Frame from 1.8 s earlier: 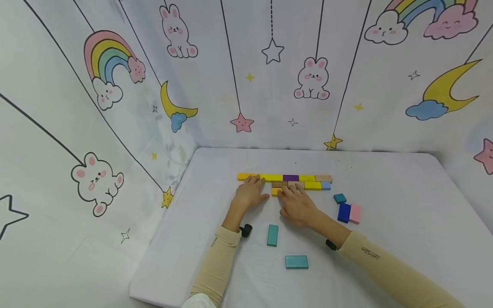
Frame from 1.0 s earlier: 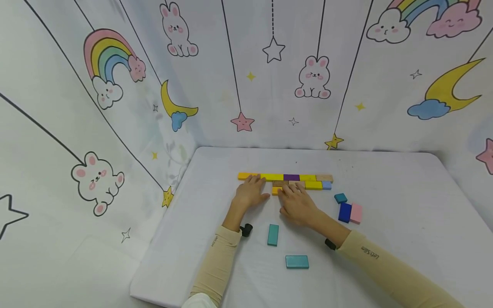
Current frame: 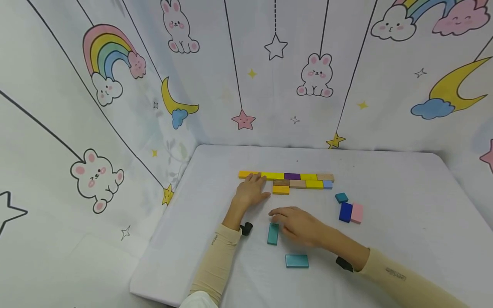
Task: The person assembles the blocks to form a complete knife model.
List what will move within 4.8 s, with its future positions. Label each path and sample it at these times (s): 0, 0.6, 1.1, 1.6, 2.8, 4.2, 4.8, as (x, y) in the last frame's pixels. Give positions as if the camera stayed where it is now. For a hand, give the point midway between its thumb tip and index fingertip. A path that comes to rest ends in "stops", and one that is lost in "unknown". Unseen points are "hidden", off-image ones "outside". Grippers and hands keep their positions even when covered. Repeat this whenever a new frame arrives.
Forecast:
teal rectangular block: (273, 234) (273, 235) (276, 228) (287, 215) (303, 195) (298, 191) (299, 191)
right hand: (278, 225) (281, 239) (283, 237) (294, 227) (305, 208) (299, 202) (299, 213)

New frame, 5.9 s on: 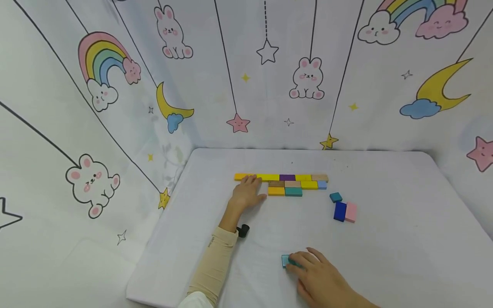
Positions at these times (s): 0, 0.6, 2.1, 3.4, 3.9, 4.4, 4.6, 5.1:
teal rectangular block: (293, 261) (293, 257) (309, 213) (312, 197) (311, 194) stops
right hand: (293, 277) (294, 278) (309, 227) (312, 210) (311, 206) (310, 204) (310, 204) (320, 203)

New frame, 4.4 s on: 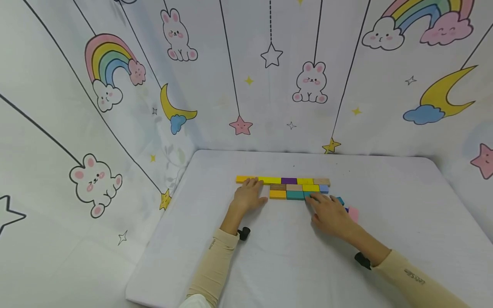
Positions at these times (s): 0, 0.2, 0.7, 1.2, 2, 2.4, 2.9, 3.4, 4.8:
dark blue block: (347, 210) (347, 210) (347, 210) (347, 210) (341, 218) (334, 217) (321, 215) (314, 214) (294, 209)
right hand: (312, 208) (312, 207) (322, 207) (339, 220) (346, 230) (339, 230) (330, 228) (323, 227) (301, 221)

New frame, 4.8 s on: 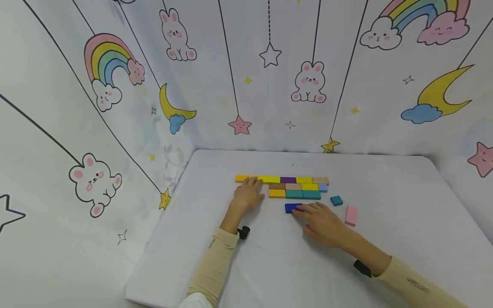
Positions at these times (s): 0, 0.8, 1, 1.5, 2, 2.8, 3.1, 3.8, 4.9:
dark blue block: (293, 208) (282, 204) (280, 203) stops
pink block: (351, 216) (351, 216) (351, 216) (351, 216) (351, 216) (351, 216) (351, 216) (348, 218) (325, 216)
right hand: (300, 220) (287, 215) (285, 214) (283, 212) (288, 212) (325, 214) (340, 214) (352, 223) (334, 227)

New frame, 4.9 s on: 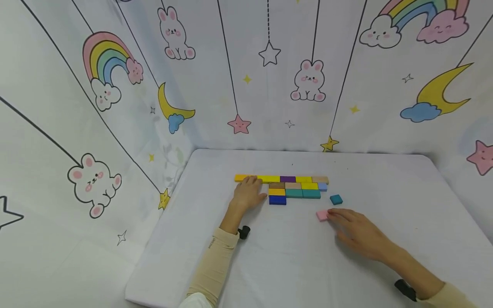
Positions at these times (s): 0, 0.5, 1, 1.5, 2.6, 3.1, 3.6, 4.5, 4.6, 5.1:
pink block: (325, 215) (315, 212) (307, 209) (301, 206) (294, 200) stops
right hand: (334, 226) (323, 223) (315, 220) (308, 217) (300, 211) (300, 210) (313, 208) (342, 211) (342, 211) (341, 215)

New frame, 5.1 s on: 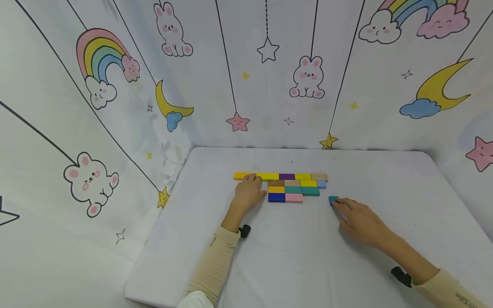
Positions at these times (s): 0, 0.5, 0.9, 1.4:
small teal square block: (334, 200) (327, 203) (320, 203) (312, 201)
right hand: (340, 213) (333, 216) (324, 215) (318, 214)

